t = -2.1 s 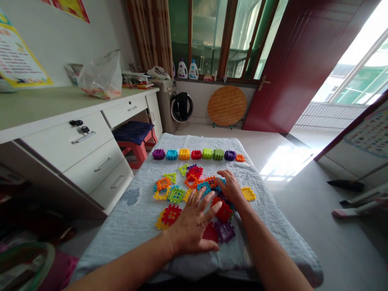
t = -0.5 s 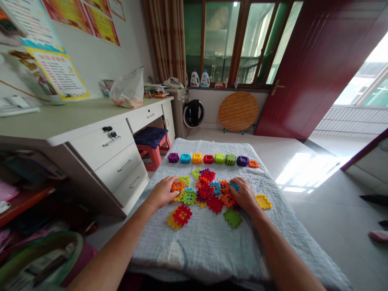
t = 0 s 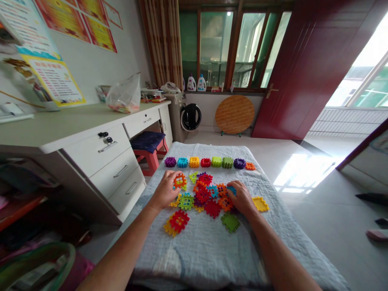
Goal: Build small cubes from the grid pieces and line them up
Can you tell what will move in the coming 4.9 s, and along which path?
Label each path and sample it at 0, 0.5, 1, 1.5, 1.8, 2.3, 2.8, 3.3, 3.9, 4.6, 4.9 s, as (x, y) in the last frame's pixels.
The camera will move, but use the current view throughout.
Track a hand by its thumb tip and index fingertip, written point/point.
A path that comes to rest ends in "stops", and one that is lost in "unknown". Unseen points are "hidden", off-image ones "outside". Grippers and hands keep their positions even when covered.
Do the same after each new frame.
orange grid pieces: (180, 181) (196, 182) (200, 183) (206, 175) (221, 188) (216, 189) (217, 195) (214, 195) (213, 194) (242, 169) (255, 163)
left hand: (177, 188)/(182, 174) (199, 188)/(195, 177) (203, 192)/(200, 180) (210, 182)/(209, 169) (218, 194)/(222, 177) (216, 193)/(219, 181) (184, 181)/(186, 173) (179, 187)/(182, 183) stops
right hand: (229, 190)/(226, 188) (232, 192)/(226, 187) (231, 191)/(226, 188) (231, 189)/(227, 181) (232, 193)/(225, 180) (216, 199)/(213, 182) (223, 201)/(214, 184) (216, 202)/(210, 186) (214, 202)/(210, 186) (241, 175)/(239, 161) (254, 168)/(254, 156)

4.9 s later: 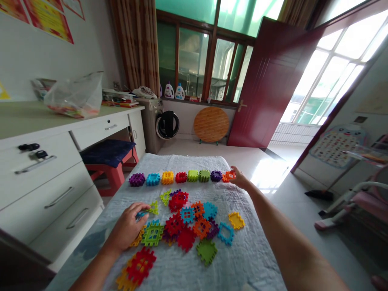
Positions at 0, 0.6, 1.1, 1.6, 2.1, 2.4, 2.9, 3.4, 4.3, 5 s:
red grid pieces: (178, 200) (178, 200) (178, 200) (178, 200) (191, 197) (188, 200) hidden hidden (194, 197) (193, 202)
right hand: (230, 180)/(229, 168) (227, 182)/(225, 168) (225, 181)/(226, 168) (186, 206)/(182, 196) (194, 196)/(192, 187) (182, 200)/(183, 194) (185, 209)/(185, 199) (175, 211)/(178, 205) (201, 197)/(197, 192) (192, 209)/(189, 197)

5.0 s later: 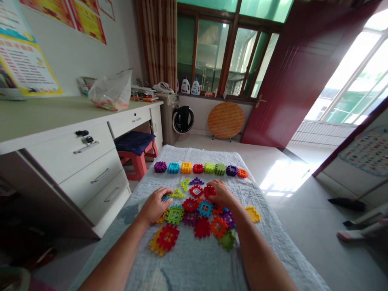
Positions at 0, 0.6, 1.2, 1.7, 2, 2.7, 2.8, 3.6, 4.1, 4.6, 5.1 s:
red grid pieces: (210, 192) (208, 192) (199, 165) stops
red grid pieces: (196, 192) (196, 192) (196, 192) (196, 192) (196, 192) (195, 191) (195, 190) (200, 192) (205, 194) (206, 191) (208, 189)
right hand: (209, 197)/(206, 187) (209, 202)/(208, 193) (202, 171)/(201, 163) (199, 174)/(197, 162) (199, 173)/(198, 167) (195, 190)/(197, 187) (195, 192)/(197, 187) (190, 200)/(195, 194) (204, 186)/(203, 192) (209, 184)/(209, 185) (206, 195)/(208, 184)

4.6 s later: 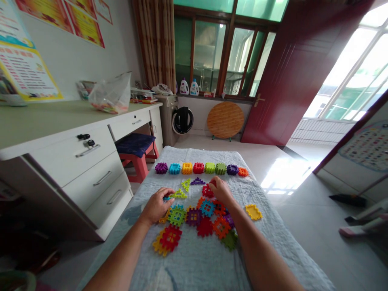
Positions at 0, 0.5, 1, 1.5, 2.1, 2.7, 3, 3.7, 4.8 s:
red grid pieces: (208, 191) (210, 189) (208, 190) (205, 169) (198, 164) stops
light blue grid pieces: (207, 209) (207, 209) (207, 209) (207, 209) (207, 209) (207, 209) (208, 205) (207, 192) (229, 201)
right hand: (211, 184)/(210, 184) (207, 194)/(209, 184) (205, 198)/(208, 184) (203, 176)/(204, 167) (199, 170)/(198, 162) (215, 200)/(213, 189) (206, 213)/(205, 203) (210, 188)/(207, 188) (236, 197)/(234, 185)

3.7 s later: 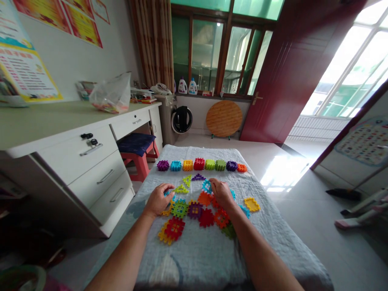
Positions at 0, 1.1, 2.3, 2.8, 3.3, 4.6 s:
light blue grid pieces: (207, 187) (228, 195) (221, 194) (221, 196) (220, 194) (196, 186)
left hand: (173, 193)/(174, 189) (174, 192)/(174, 189) (175, 192)/(175, 189) (174, 193)/(175, 189) (175, 193)/(175, 189) (183, 192)/(185, 185)
right hand: (211, 183)/(207, 183) (235, 191)/(233, 179) (219, 202)/(221, 189) (221, 202)/(220, 185) (223, 203)/(219, 186) (198, 193)/(196, 177)

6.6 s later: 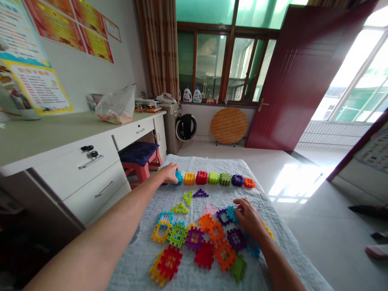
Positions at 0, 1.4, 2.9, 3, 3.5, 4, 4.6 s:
orange square grid piece: (207, 222) (207, 222) (208, 223) (208, 222) (208, 217) (214, 214) (222, 217)
left hand: (175, 182)/(178, 173) (166, 214)/(171, 207) (162, 214)/(166, 210) stops
right hand: (237, 210)/(232, 203) (232, 219)/(229, 207) (213, 239)/(209, 221) (213, 235)/(209, 219) (206, 225)/(203, 210) (212, 216)/(210, 214) (218, 225)/(217, 208)

